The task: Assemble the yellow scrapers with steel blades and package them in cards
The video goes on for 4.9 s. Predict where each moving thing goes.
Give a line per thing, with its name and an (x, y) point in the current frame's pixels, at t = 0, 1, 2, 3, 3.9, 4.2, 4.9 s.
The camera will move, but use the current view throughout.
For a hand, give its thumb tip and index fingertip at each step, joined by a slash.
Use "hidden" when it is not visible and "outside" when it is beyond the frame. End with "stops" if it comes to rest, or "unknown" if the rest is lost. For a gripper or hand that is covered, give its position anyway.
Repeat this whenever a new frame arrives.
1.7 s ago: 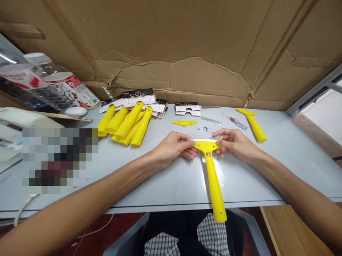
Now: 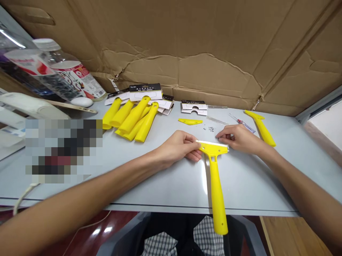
yellow scraper with steel blade: (216, 181) (215, 178) (215, 154) (226, 173) (223, 168) (212, 148) (211, 152)
small metal nut: hidden hidden (223, 129) (207, 142) (204, 142) (194, 125) (197, 126)
left hand: (202, 144)/(202, 149) (203, 145)/(202, 149) (194, 129)/(196, 133) (207, 142)/(207, 147) (203, 138)/(202, 143) (192, 124)/(192, 127) (194, 123)/(195, 127)
right hand: (221, 139)/(216, 140) (221, 140)/(218, 143) (222, 129)/(224, 132) (210, 143)/(208, 147) (221, 134)/(213, 133) (213, 135)/(212, 141) (208, 150)/(210, 152)

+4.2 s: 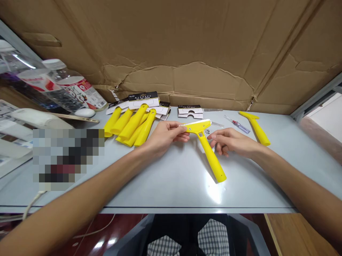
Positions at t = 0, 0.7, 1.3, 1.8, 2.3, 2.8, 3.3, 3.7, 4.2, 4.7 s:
yellow scraper with steel blade: (208, 149) (207, 153) (206, 150) (203, 153) (204, 152) (202, 150) (196, 154) (193, 155) (187, 159) (187, 159)
left hand: (188, 127)/(188, 131) (190, 127)/(191, 131) (194, 136)/(188, 124) (200, 142)/(197, 130) (201, 143)/(197, 128) (210, 142)/(199, 125) (203, 145)/(200, 138) (203, 147)/(194, 140) (200, 152)/(190, 144) (200, 152)/(191, 144)
right hand: (208, 137)/(208, 143) (203, 152)/(206, 154) (201, 149)/(207, 149) (196, 151)/(206, 150) (195, 148)/(205, 147) (197, 148)/(204, 144) (191, 153)/(196, 144) (193, 154)/(194, 145) (220, 133)/(216, 134) (219, 133)/(212, 134)

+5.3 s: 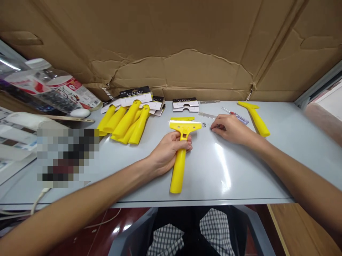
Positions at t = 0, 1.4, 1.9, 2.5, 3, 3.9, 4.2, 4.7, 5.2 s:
yellow scraper with steel blade: (181, 153) (181, 155) (182, 158) (182, 159) stops
small metal screw: (211, 129) (205, 126) (200, 130) stops
left hand: (194, 147)/(184, 138) (195, 149)/(188, 141) (199, 150)/(192, 143) (199, 151)/(193, 145) (199, 150)/(195, 145) (200, 152)/(196, 145) (199, 153)/(194, 145) (200, 152)/(193, 144) (200, 154)/(196, 145)
right hand: (214, 129)/(211, 131) (208, 127)/(207, 129) (202, 131)/(200, 131) (200, 131)/(202, 133) (198, 132)/(203, 134) (198, 131)/(202, 131) (198, 134)/(205, 128) stops

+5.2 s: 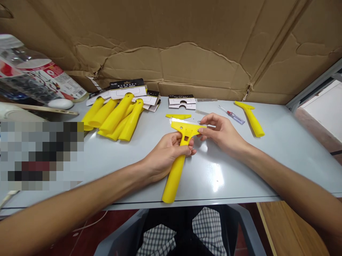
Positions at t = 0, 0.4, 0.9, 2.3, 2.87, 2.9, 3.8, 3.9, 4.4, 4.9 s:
yellow scraper with steel blade: (179, 160) (175, 150) (172, 146) (173, 150) stops
small clear-handled screwdriver: (233, 115) (229, 112) (232, 114) (214, 121) (210, 122) (211, 122) (214, 120) (215, 120) (212, 120) (211, 123)
small metal screw: (198, 130) (191, 123) (187, 120) (190, 125) stops
left hand: (197, 153)/(192, 143) (189, 143)/(181, 135) (186, 138)/(180, 129) (189, 140)/(182, 134) (191, 142)/(182, 136) (191, 142)/(182, 136) (192, 143)/(184, 138) stops
right hand: (196, 130)/(202, 125) (225, 109)/(226, 109) (232, 116)/(230, 109) (214, 123)/(208, 123) (212, 124)/(204, 125) (212, 123)/(204, 125) (218, 121)/(210, 127) (217, 121)/(210, 126) (217, 121)/(208, 127) (216, 128)/(203, 127)

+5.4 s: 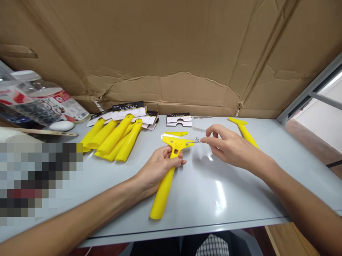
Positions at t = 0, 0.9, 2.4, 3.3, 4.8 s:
small clear-handled screwdriver: (206, 141) (209, 143) (208, 146) (207, 148) (209, 143)
right hand: (215, 143)/(203, 144) (212, 144)/(204, 149) (212, 147)/(211, 153) (213, 150)/(201, 159) (211, 147)/(211, 146)

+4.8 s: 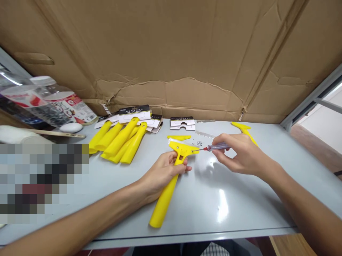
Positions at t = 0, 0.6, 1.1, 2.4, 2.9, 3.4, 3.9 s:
small clear-handled screwdriver: (213, 148) (213, 149) (204, 156) (215, 152) (211, 149) (208, 151) (213, 151)
right hand: (215, 152)/(215, 150) (214, 149)/(216, 148) (216, 160)/(200, 152) (219, 153)/(204, 151) (217, 152)/(210, 155) (212, 151)/(207, 156) (209, 149)/(212, 155)

